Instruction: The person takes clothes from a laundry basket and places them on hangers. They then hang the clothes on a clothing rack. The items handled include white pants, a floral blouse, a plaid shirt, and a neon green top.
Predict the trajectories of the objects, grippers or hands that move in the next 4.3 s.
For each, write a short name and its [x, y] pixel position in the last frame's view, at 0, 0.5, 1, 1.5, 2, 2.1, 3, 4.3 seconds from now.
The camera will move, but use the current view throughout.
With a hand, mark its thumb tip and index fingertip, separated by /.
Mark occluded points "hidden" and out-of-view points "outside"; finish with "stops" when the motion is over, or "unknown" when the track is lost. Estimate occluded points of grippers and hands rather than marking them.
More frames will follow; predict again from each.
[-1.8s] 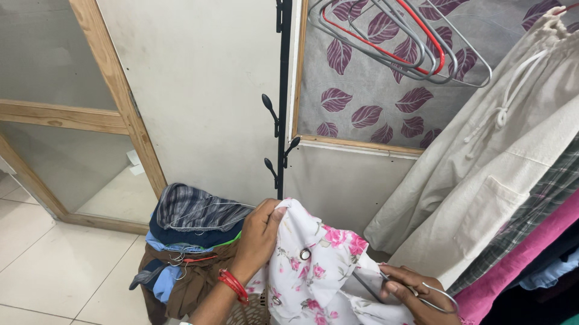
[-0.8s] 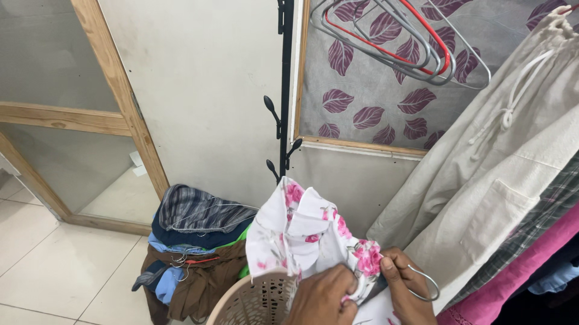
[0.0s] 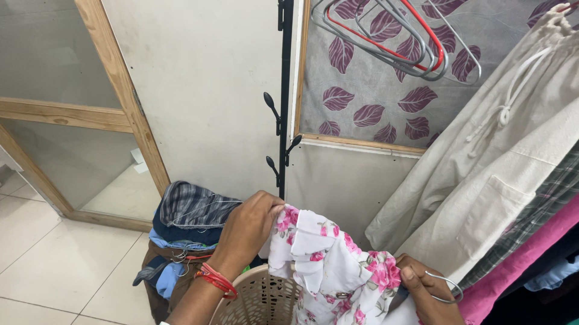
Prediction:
white floral blouse: [330, 271] [328, 274] [347, 290] [352, 287] [365, 282] [365, 274] [367, 255] [530, 220]
grey hanger with metal hook: [404, 291] [410, 285] [393, 262] [384, 229] [379, 218] [370, 208] [383, 199] outside
left hand: [282, 207]/[278, 205] [248, 190]/[243, 188] [324, 245]/[328, 239] [329, 232]/[327, 224] [324, 225]/[327, 212] [314, 219]/[317, 205] [324, 206]/[333, 189] [496, 109]/[516, 90]
right hand: [405, 267]/[391, 283] [431, 270]/[420, 291] [407, 258]/[409, 242] [392, 248]/[400, 258] [374, 266]/[384, 271] [406, 259]/[415, 251] [476, 257]/[494, 240] outside

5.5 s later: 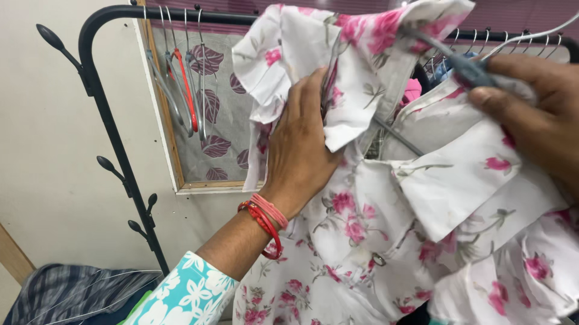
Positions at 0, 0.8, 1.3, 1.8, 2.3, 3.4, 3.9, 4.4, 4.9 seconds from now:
white floral blouse: [380, 208] [380, 238] [376, 201] [373, 228] [390, 173] [318, 227] [307, 230] [289, 197] [307, 149]
grey hanger with metal hook: [463, 72] [395, 135] [424, 60] [385, 108] [439, 9] [302, 152] [305, 157] [308, 125] [335, 31]
left hand: [352, 131]/[325, 67] [362, 136]/[354, 101] [393, 138]/[373, 85] [369, 139]/[346, 110] [383, 109]/[350, 71] [315, 106]/[326, 116] [318, 110]/[329, 127] [321, 96]/[323, 108] [338, 40]/[339, 32]
right hand: [469, 97]/[460, 83] [403, 151]/[404, 125] [431, 90]/[425, 66] [394, 121]/[381, 100] [444, 42]/[437, 33] [333, 127]/[332, 122] [321, 123]/[334, 113] [315, 112]/[307, 79] [343, 43]/[333, 21]

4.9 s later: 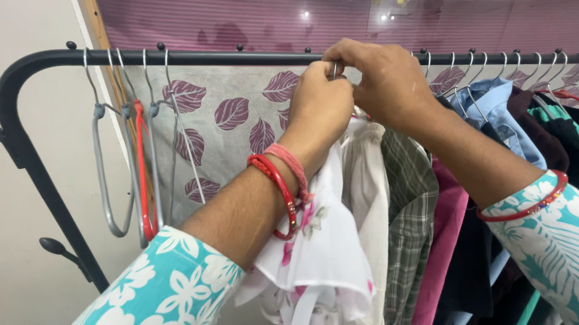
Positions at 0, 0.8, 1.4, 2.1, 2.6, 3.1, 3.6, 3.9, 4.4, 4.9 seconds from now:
white floral blouse: [317, 244] [330, 193] [330, 202] [333, 239] outside outside stops
grey hanger with metal hook: [336, 72] [336, 86] [336, 96] [339, 97] [346, 115] stops
thin silver wire hanger: [185, 144] [185, 144] [185, 144] [185, 144] [185, 144] [185, 144] [185, 144] [185, 144] [169, 161] [165, 161]
left hand: [341, 84]/[340, 71] [337, 100]/[330, 77] [336, 121]/[333, 94] [343, 133]/[336, 101] [351, 209]/[331, 163] [297, 296]/[283, 259] [238, 324]/[225, 269] outside/[226, 272] [250, 324]/[234, 278] [201, 262]/[172, 234]
right hand: [347, 85]/[332, 60] [331, 81]/[332, 55] [336, 96]/[338, 61] [337, 98]/[339, 55] [324, 143]/[329, 135] [264, 223]/[277, 199] [187, 217]/[192, 168] [180, 213]/[204, 168] [155, 192]/[166, 213] [125, 180]/[141, 201]

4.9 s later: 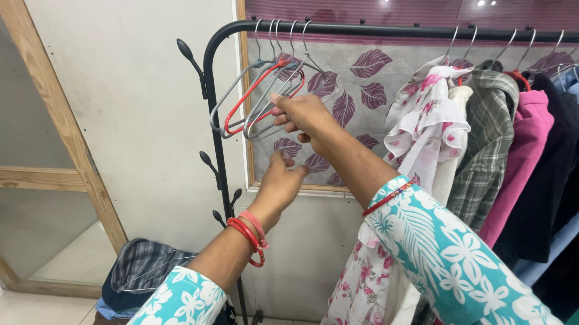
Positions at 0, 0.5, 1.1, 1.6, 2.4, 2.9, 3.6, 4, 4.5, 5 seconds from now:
thin silver wire hanger: [294, 90] [306, 92] [336, 99] [361, 209] outside outside outside outside outside outside
left hand: [307, 165]/[282, 149] [313, 164]/[286, 134] [336, 161]/[322, 126] [334, 220]/[323, 201] outside outside outside outside outside outside
right hand: [272, 97]/[275, 116] [270, 103]/[269, 111] [330, 105]/[322, 106] [373, 258]/[359, 260] unknown

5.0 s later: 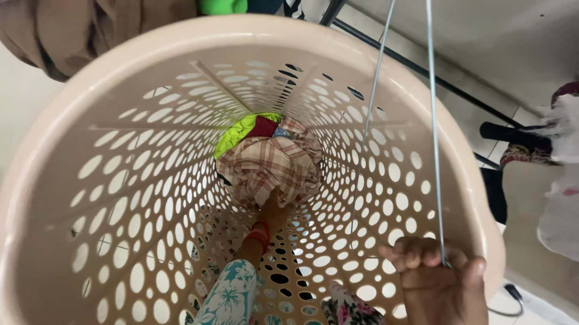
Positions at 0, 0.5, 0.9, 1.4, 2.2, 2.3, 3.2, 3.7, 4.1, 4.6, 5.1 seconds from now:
thin silver wire hanger: [412, 135] [409, 161] [363, 183] [297, 282] hidden hidden hidden hidden hidden hidden hidden
beige and pink plaid shirt: [271, 167] [257, 175] [276, 185] outside hidden hidden hidden hidden hidden hidden hidden
left hand: [294, 203]/[278, 185] [281, 195]/[282, 193] [294, 214]/[288, 200] outside outside outside unknown
right hand: [486, 262]/[435, 269] [492, 284]/[444, 291] [396, 273]/[374, 269] outside unknown

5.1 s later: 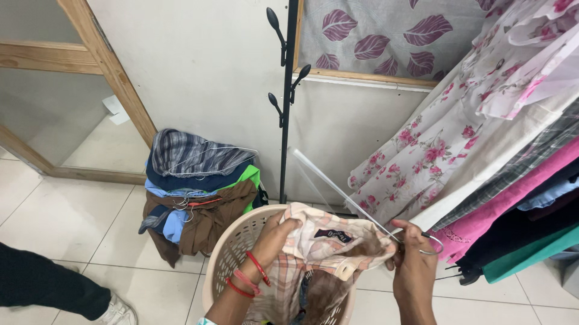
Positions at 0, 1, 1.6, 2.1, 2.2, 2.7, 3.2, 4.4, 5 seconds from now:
thin silver wire hanger: [353, 206] [455, 216] [338, 210] [330, 233] [330, 229] [329, 212] [349, 234] [360, 244] [391, 256]
beige and pink plaid shirt: [317, 262] [309, 262] [310, 263] [302, 251] [302, 251] [306, 266] [317, 274] [314, 262] [350, 280]
left hand: [297, 224]/[306, 217] [315, 209]/[310, 200] [294, 200]/[297, 193] [270, 160]/[302, 175] [270, 159]/[301, 179] [299, 178]/[301, 197] [326, 234]/[331, 216] [288, 192]/[297, 179] [336, 232]/[342, 223]
right hand: [415, 229]/[395, 227] [489, 246]/[456, 251] [377, 255]/[365, 240] [356, 271]/[348, 259] [357, 272]/[349, 258] [380, 246]/[389, 221] [368, 234]/[356, 205] [342, 239]/[325, 209] [331, 241]/[333, 233]

